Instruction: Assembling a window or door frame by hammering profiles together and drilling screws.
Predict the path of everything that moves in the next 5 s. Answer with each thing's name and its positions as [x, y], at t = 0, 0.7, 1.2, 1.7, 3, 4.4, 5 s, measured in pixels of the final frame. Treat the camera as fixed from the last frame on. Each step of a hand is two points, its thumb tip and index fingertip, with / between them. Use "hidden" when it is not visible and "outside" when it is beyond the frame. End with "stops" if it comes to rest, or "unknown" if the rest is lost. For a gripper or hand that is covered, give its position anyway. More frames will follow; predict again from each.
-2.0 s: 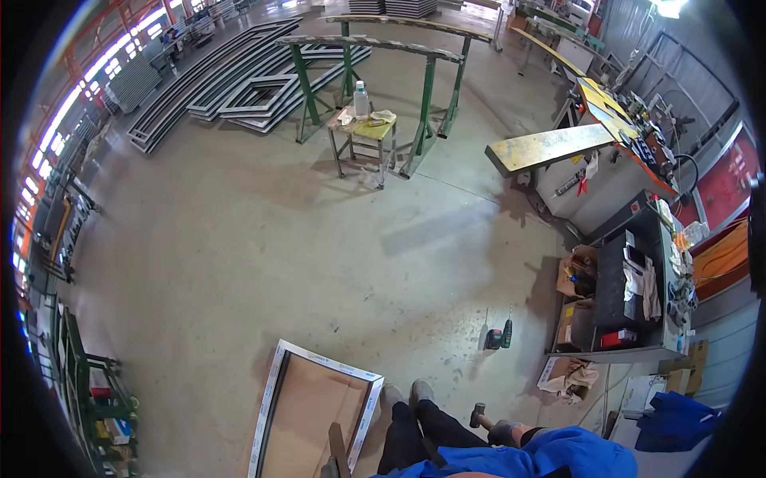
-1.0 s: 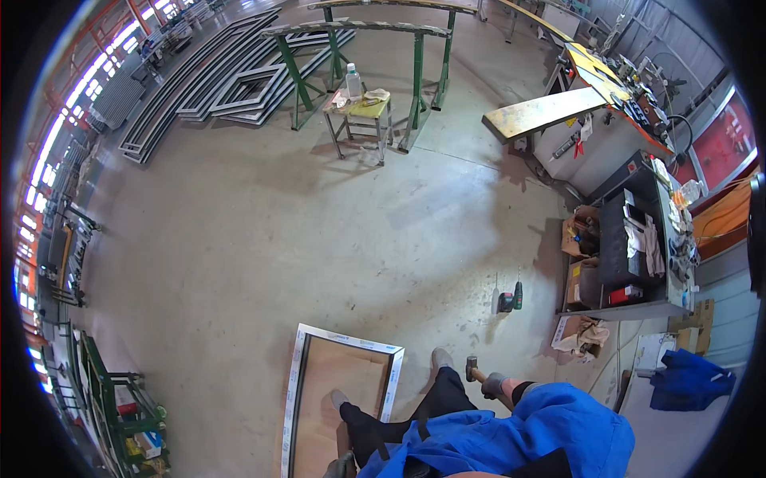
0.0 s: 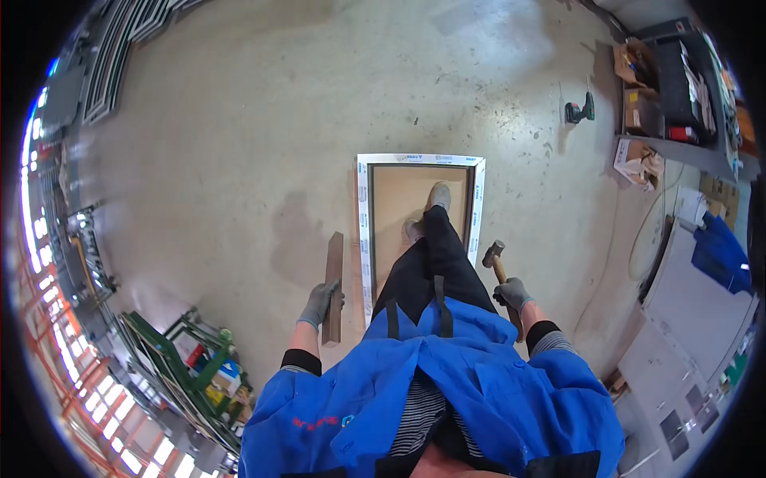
wooden-handled hammer: [503, 280] [440, 265] [338, 252] [286, 274] [398, 213] [373, 199] [375, 195]
long wooden block: [333, 289] [304, 151] [275, 125] [282, 163] [296, 133] [355, 193] [360, 183]
left hand: [337, 281]/[338, 288] [316, 146]/[313, 155] [288, 123]/[281, 129] [298, 163]/[293, 166] [302, 118]/[304, 135] [359, 192]/[359, 196] [370, 176]/[367, 184]
right hand: [496, 289]/[497, 291] [433, 262]/[431, 264] [334, 245]/[333, 246] [284, 267]/[282, 266] [390, 204]/[390, 208] [372, 190]/[369, 196] [373, 184]/[369, 190]

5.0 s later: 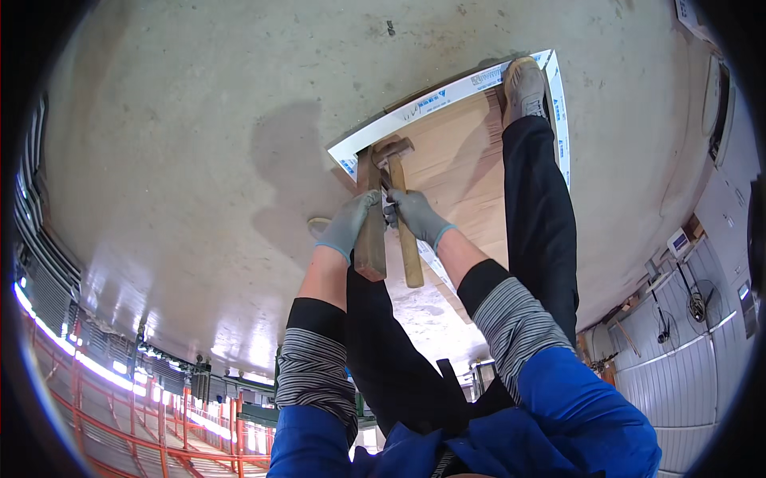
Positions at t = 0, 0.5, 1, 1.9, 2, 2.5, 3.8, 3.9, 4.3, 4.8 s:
wooden-handled hammer: [402, 206] [551, 151] [411, 202] [417, 196] [418, 193] [629, 158] [612, 143] [614, 164] [454, 200] [432, 212]
long wooden block: [370, 215] [361, 218] [367, 218] [349, 226] [350, 223] [353, 220] [350, 222] [353, 222] [369, 214] [371, 248]
left hand: [378, 194]/[381, 203] [368, 196]/[372, 204] [369, 196]/[377, 206] [352, 202]/[359, 211] [355, 201]/[362, 210] [355, 200]/[362, 207] [354, 205]/[358, 205] [354, 203]/[357, 202] [361, 204]/[361, 210] [374, 252]/[365, 235]
right hand: [388, 191]/[387, 200] [540, 131]/[529, 135] [396, 187]/[395, 195] [394, 194]/[397, 200] [398, 189]/[400, 195] [622, 142]/[608, 139] [590, 138]/[580, 140] [571, 141]/[563, 144] [417, 216]/[420, 221] [413, 226]/[417, 228]

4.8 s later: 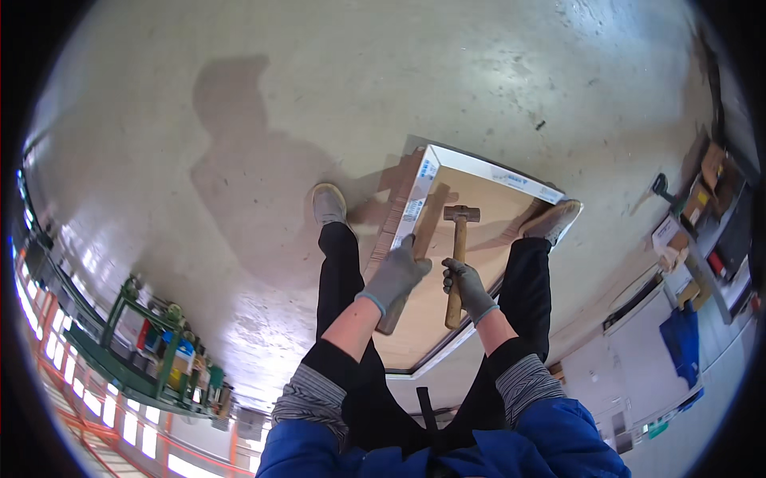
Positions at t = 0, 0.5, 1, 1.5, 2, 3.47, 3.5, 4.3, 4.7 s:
wooden-handled hammer: [458, 258] [464, 244] [449, 227] stops
long wooden block: [413, 257] [369, 258] [347, 232] [360, 224] [407, 275] [414, 307] [415, 308] [425, 313] [426, 317]
white and gray rectangular window frame: [452, 253] [452, 253] [452, 253] [457, 257] [495, 287] [501, 330] [502, 330] [514, 341] [515, 349]
left hand: [423, 264]/[407, 242] [378, 260]/[373, 256] [356, 235]/[349, 238] [369, 234]/[365, 229] [411, 294]/[407, 289] [416, 334]/[414, 320] [417, 334]/[415, 320] [425, 347]/[423, 333] [424, 353]/[421, 337]
right hand: [446, 260]/[443, 264] [454, 259]/[458, 264] [469, 191]/[481, 168] [480, 190]/[478, 178] [515, 274]/[517, 254] [524, 325]/[529, 302] [525, 325]/[529, 302] [538, 330]/[542, 310] [538, 340]/[542, 317]

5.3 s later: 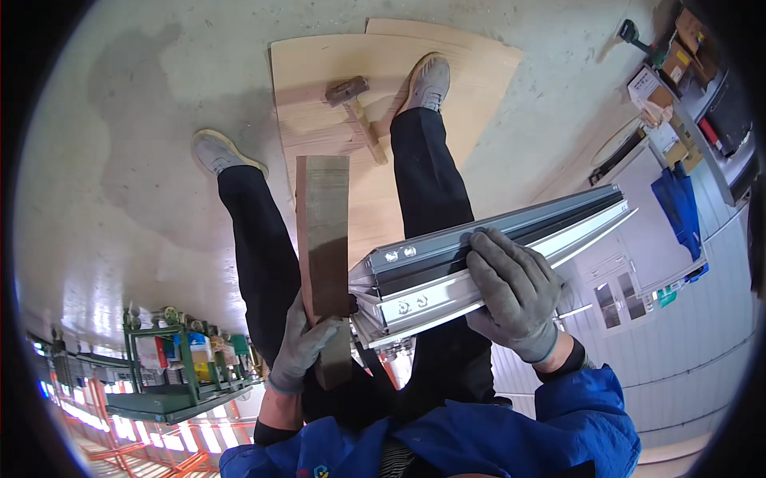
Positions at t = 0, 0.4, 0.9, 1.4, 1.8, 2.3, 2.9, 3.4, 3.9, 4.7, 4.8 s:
long wooden block: [326, 265] [319, 267] [315, 266] [311, 265] [308, 263] [310, 260] [323, 257] [337, 257] [348, 264] [339, 259] [333, 260]
white and gray rectangular window frame: [473, 269] [476, 269] [477, 268] [477, 266] [475, 264] [472, 258] [457, 264] [456, 272] [448, 282] [451, 278] [456, 274]
left hand: [335, 320]/[334, 283] [330, 322]/[326, 286] [329, 321]/[325, 283] [326, 319]/[322, 285] [324, 318]/[323, 287] [327, 316]/[326, 288] [339, 314]/[333, 275] [346, 320]/[344, 283] [349, 332]/[350, 287] [345, 324]/[346, 283] [343, 322]/[343, 283]
right hand: [475, 296]/[477, 253] [476, 282]/[472, 260] [470, 290]/[470, 254] [471, 278]/[471, 256] [476, 284]/[469, 250] [474, 279]/[469, 245] [478, 280]/[477, 242] [484, 281]/[490, 247] [478, 278]/[488, 255] stops

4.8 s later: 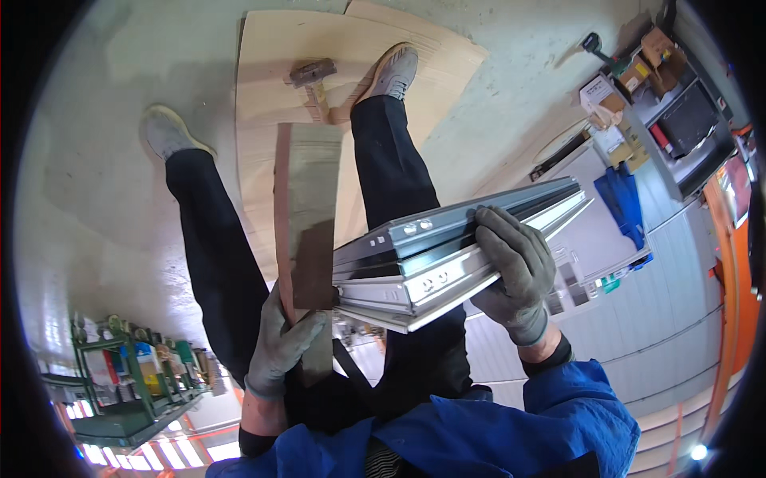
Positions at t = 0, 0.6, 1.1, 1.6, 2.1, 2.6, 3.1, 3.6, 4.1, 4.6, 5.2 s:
long wooden block: [306, 249] [269, 244] [192, 222] [210, 213] [240, 209] [248, 211] [256, 213] [277, 202] [293, 249] [297, 254] [210, 71]
white and gray rectangular window frame: [449, 257] [419, 236] [400, 238] [400, 236] [407, 230] [411, 227] [417, 228] [414, 226] [425, 218] [424, 205] [389, 144]
left hand: [323, 318]/[317, 275] [286, 322]/[271, 290] [218, 331]/[225, 320] [233, 336]/[237, 323] [272, 328]/[277, 313] [287, 326]/[284, 311] [286, 321]/[289, 304] [308, 317]/[305, 296] [315, 306]/[310, 284] [308, 302]/[301, 272] [197, 119]/[197, 106]
right hand: [469, 258]/[483, 233] [470, 251]/[475, 224] [469, 270]/[475, 239] [472, 269]/[478, 239] [471, 265]/[478, 234] [474, 262]/[479, 234] [477, 256]/[479, 230] [474, 263]/[483, 233] [478, 245]/[481, 220] [464, 227]/[470, 200] [400, 84]/[397, 58]

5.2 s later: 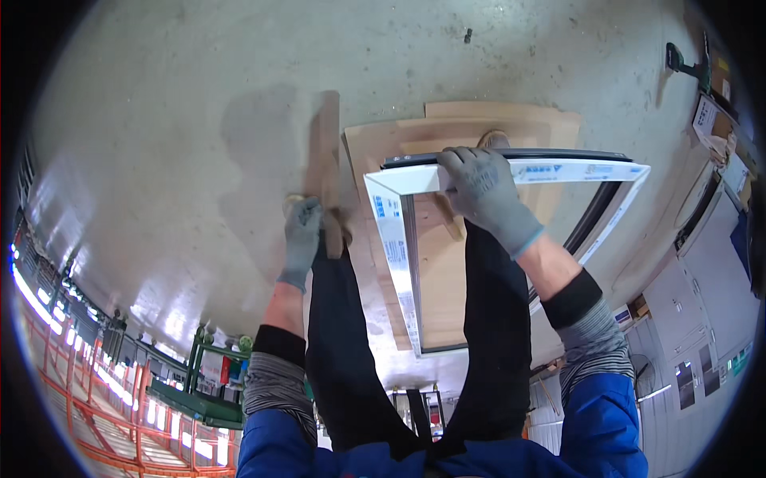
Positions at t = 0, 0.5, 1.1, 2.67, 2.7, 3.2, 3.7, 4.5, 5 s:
long wooden block: [329, 174] [341, 138] [344, 137] [337, 129] stops
white and gray rectangular window frame: [491, 233] [471, 208] [468, 207] [487, 222] [487, 222] [487, 222] [487, 222] [468, 202] [547, 276]
green cordless drill: [687, 65] [687, 65] [687, 65] [691, 67] [686, 65] [693, 106] [707, 214] [682, 88] [681, 153]
left hand: [320, 212]/[320, 202] [348, 179]/[339, 163] [358, 201]/[350, 191] [713, 169]/[686, 158] [715, 177]/[690, 166] [722, 132]/[709, 118] [713, 219]/[692, 195] [433, 118]/[428, 127] [595, 258]/[574, 258]
right hand: [459, 183]/[449, 161] [432, 129]/[428, 118] [423, 131]/[418, 113] [705, 88]/[702, 84] [700, 82]/[698, 78] [715, 129]/[712, 106] [706, 226]/[706, 196] [686, 141]/[669, 124] [684, 188]/[661, 169]

